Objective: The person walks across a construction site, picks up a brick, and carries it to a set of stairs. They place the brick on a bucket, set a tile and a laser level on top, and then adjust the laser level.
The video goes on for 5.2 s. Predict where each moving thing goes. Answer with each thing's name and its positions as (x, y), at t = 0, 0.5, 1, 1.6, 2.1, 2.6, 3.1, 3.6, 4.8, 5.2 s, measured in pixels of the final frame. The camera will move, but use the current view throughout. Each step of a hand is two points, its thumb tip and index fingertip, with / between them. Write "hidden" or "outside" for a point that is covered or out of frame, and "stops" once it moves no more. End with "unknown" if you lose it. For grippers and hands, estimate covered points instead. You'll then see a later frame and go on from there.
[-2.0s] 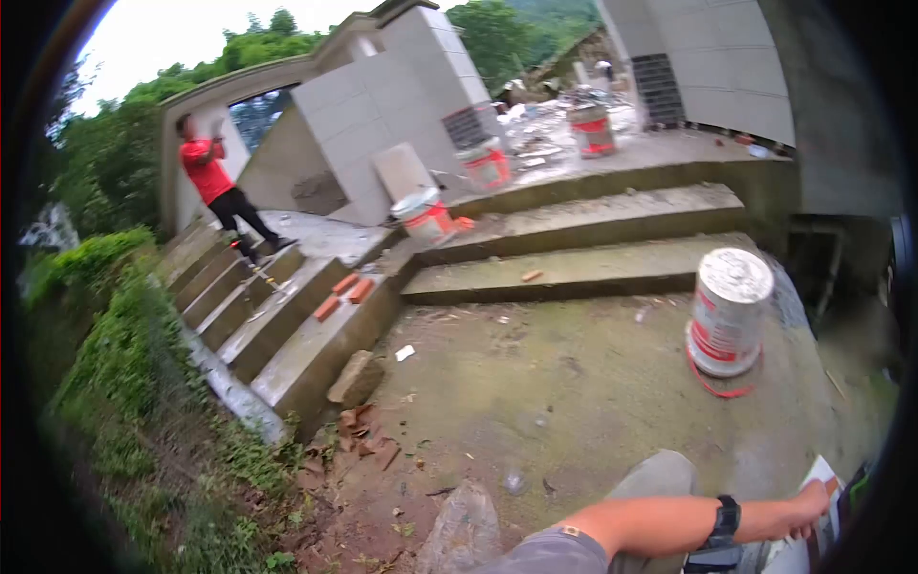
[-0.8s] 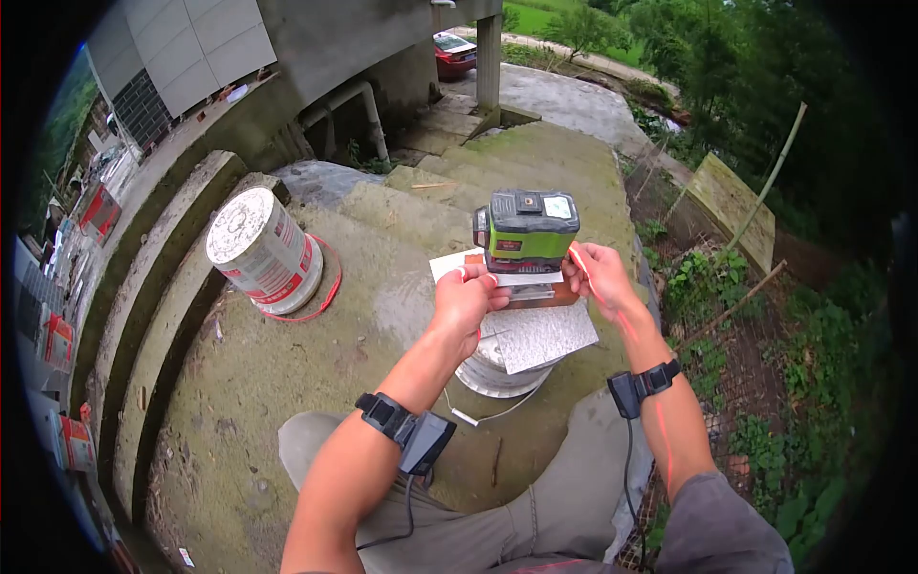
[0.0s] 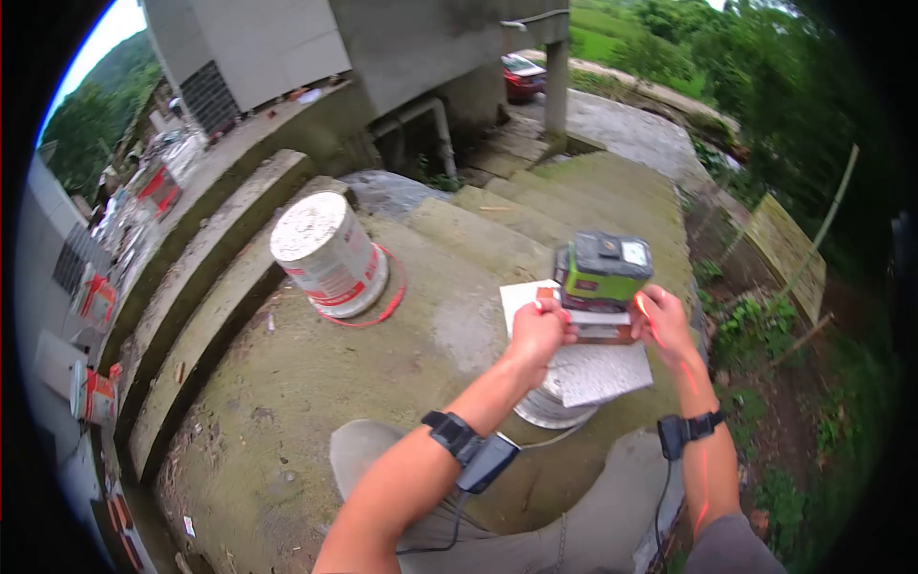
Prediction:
left hand: (564, 313)/(569, 312) (564, 312)/(567, 311) (562, 316)/(566, 313) (562, 315)/(567, 314) (554, 316)/(556, 315) (546, 314)/(544, 309) stops
right hand: (641, 289)/(632, 304) (643, 287)/(635, 302) (641, 289)/(636, 301) (644, 287)/(636, 303) (695, 314)/(686, 322) (629, 430)/(642, 427) (637, 428)/(646, 427) (637, 427)/(644, 427) (637, 428)/(645, 427) (679, 372)/(677, 376)

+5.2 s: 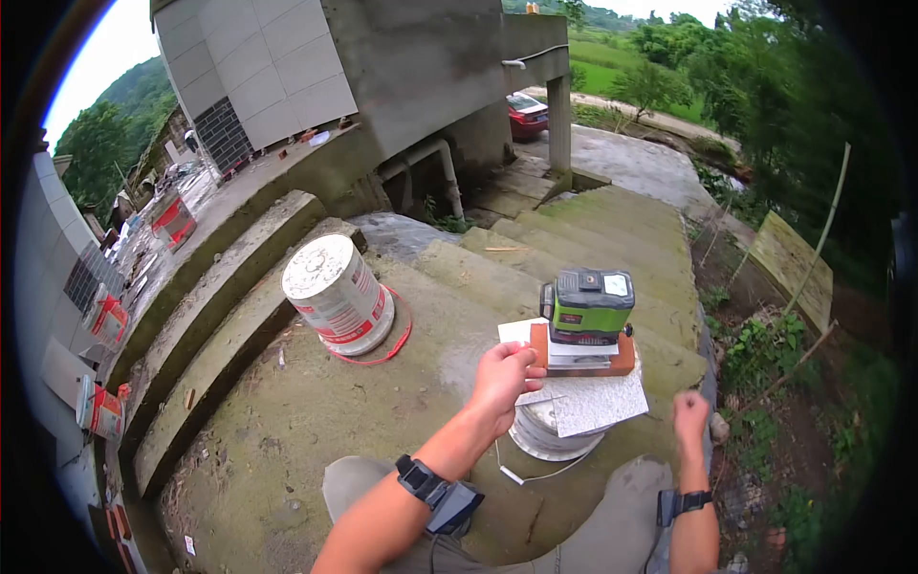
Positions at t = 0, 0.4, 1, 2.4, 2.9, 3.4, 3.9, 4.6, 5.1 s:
left hand: (533, 352)/(533, 349) (548, 351)/(551, 351) stops
right hand: (678, 399)/(676, 403) (643, 319)/(637, 317) (631, 316)/(623, 337) (631, 314)/(623, 334) (631, 314)/(623, 338) (625, 322)/(620, 340) (627, 317)/(622, 340) (633, 314)/(625, 332) (632, 318)/(625, 331)

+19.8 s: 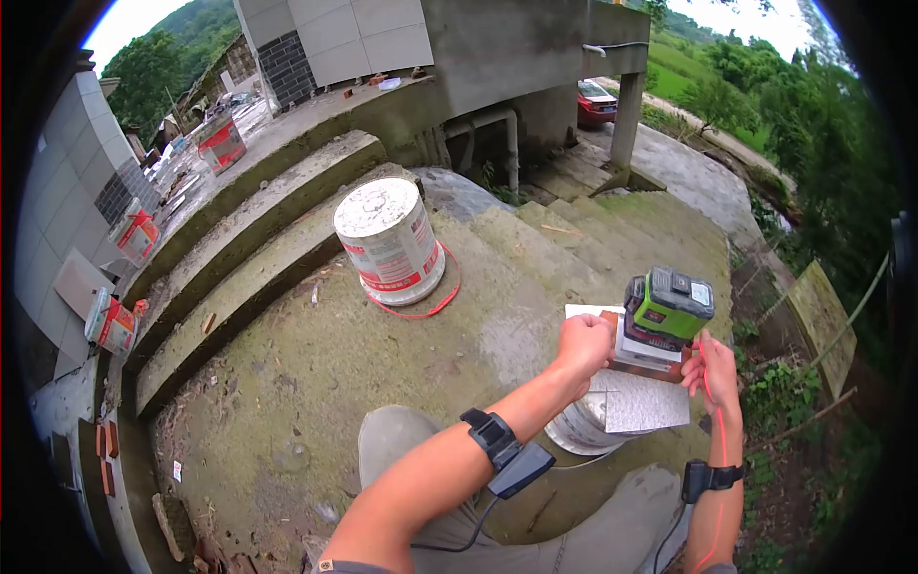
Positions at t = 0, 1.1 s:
small white tile: (650, 350) (635, 250)
left hand: (610, 327)/(613, 332) (329, 268)/(325, 284)
right hand: (709, 331)/(695, 348) (780, 565)/outside

